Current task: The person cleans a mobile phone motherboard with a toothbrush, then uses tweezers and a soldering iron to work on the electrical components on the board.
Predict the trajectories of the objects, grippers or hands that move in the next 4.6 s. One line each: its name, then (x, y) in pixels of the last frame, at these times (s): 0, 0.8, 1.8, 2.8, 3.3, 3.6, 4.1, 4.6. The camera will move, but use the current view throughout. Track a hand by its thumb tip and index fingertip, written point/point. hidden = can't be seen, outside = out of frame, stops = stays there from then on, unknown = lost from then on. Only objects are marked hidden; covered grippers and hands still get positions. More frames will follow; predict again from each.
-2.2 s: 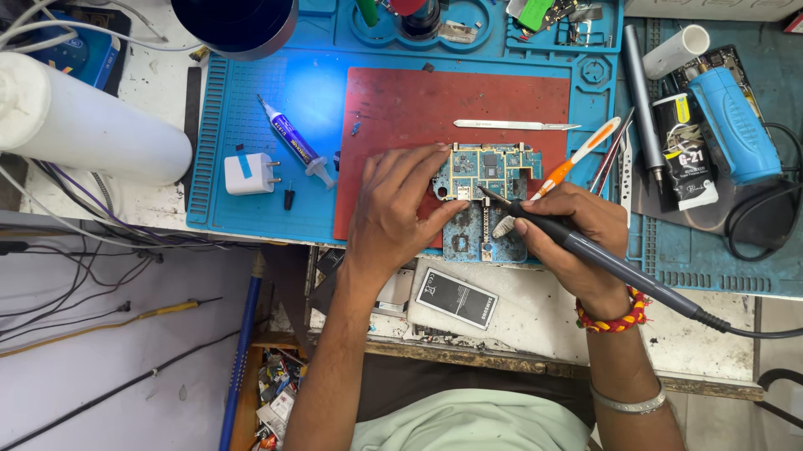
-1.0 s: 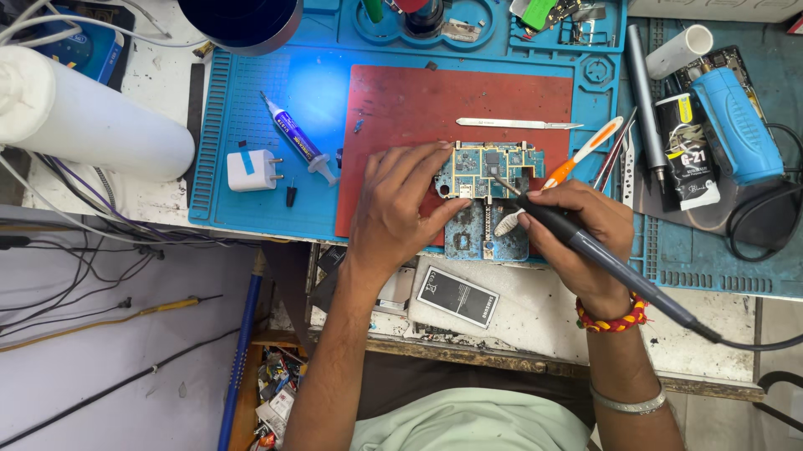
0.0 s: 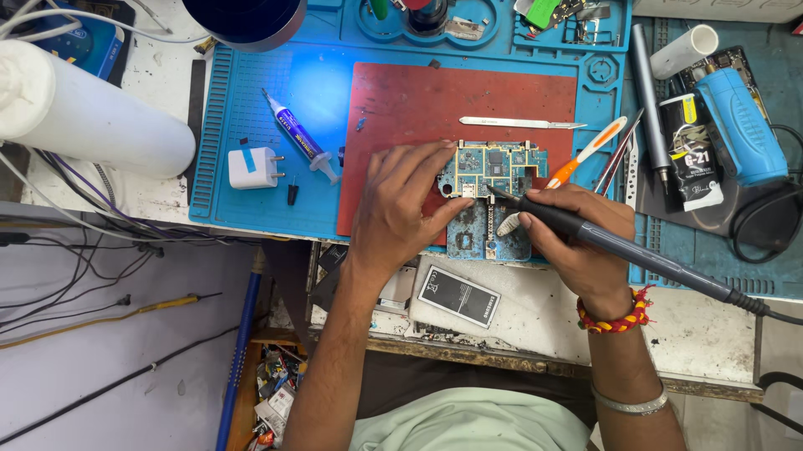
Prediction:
black and gray soldering iron: (612, 244) (606, 246) (601, 250) (604, 251) (600, 249) (600, 249) (600, 252) (597, 256)

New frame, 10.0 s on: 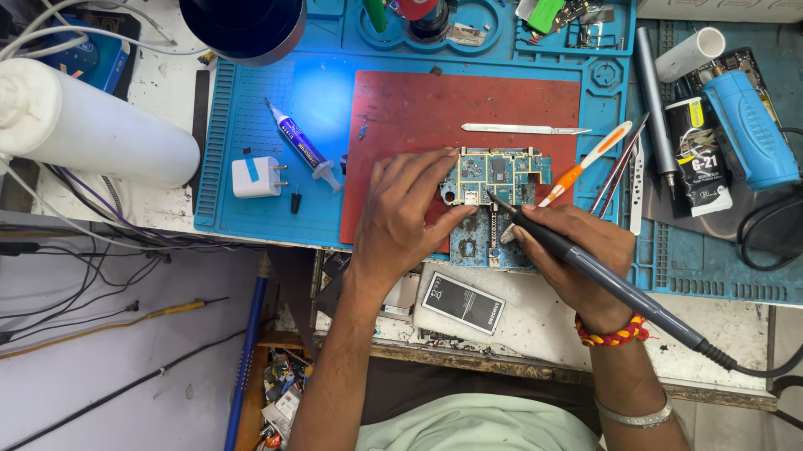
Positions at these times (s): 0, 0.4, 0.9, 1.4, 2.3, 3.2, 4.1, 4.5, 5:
black and gray soldering iron: (593, 267) (595, 267) (592, 266) (594, 264) (587, 268) (609, 257) (591, 268) stops
right hand: (517, 229)/(529, 205) (517, 229)/(528, 204) (517, 229)/(527, 204) (516, 226)/(527, 204) (514, 229)/(523, 203) (536, 208)/(548, 187) (516, 224)/(524, 215) stops

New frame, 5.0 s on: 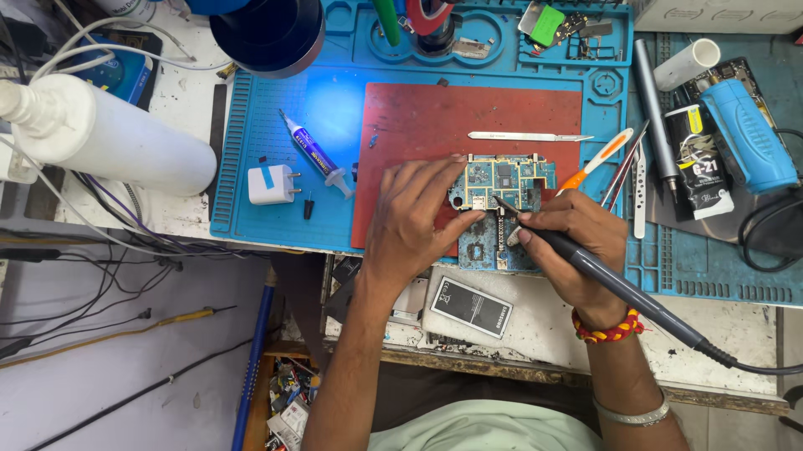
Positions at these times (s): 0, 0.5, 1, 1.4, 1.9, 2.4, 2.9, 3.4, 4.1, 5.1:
black and gray soldering iron: (598, 271) (597, 270) (596, 272) (593, 271) (594, 271) (597, 272) (605, 271) (607, 264) (615, 254) (614, 254)

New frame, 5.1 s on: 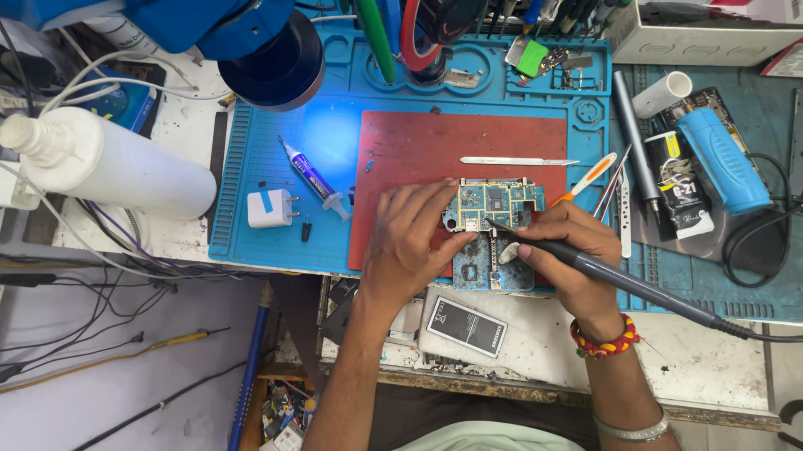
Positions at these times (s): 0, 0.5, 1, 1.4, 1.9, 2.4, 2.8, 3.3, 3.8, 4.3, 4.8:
black and gray soldering iron: (604, 272) (605, 272) (604, 272) (597, 281) (594, 285) (594, 282) (590, 283) (597, 279) (607, 275) (595, 280) (618, 270)
right hand: (522, 248)/(521, 231) (522, 248)/(521, 233) (522, 247)/(523, 232) (517, 249)/(522, 237) (516, 249)/(521, 239) (517, 247)/(521, 235) (515, 248)/(520, 237) (518, 239)/(526, 227) (526, 233)/(529, 225) (515, 237)/(518, 226) (530, 237)/(536, 214)

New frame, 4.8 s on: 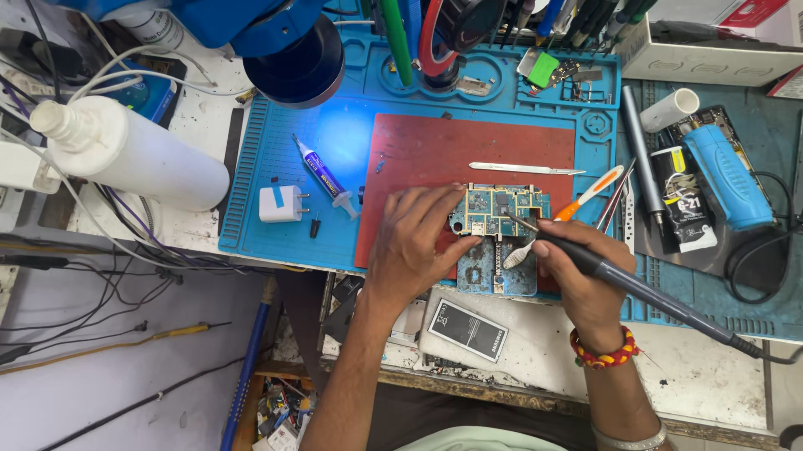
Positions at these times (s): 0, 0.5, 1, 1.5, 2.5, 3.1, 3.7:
black and gray soldering iron: (624, 281) (608, 283) stops
right hand: (537, 244)/(544, 222) (522, 252)/(529, 234) stops

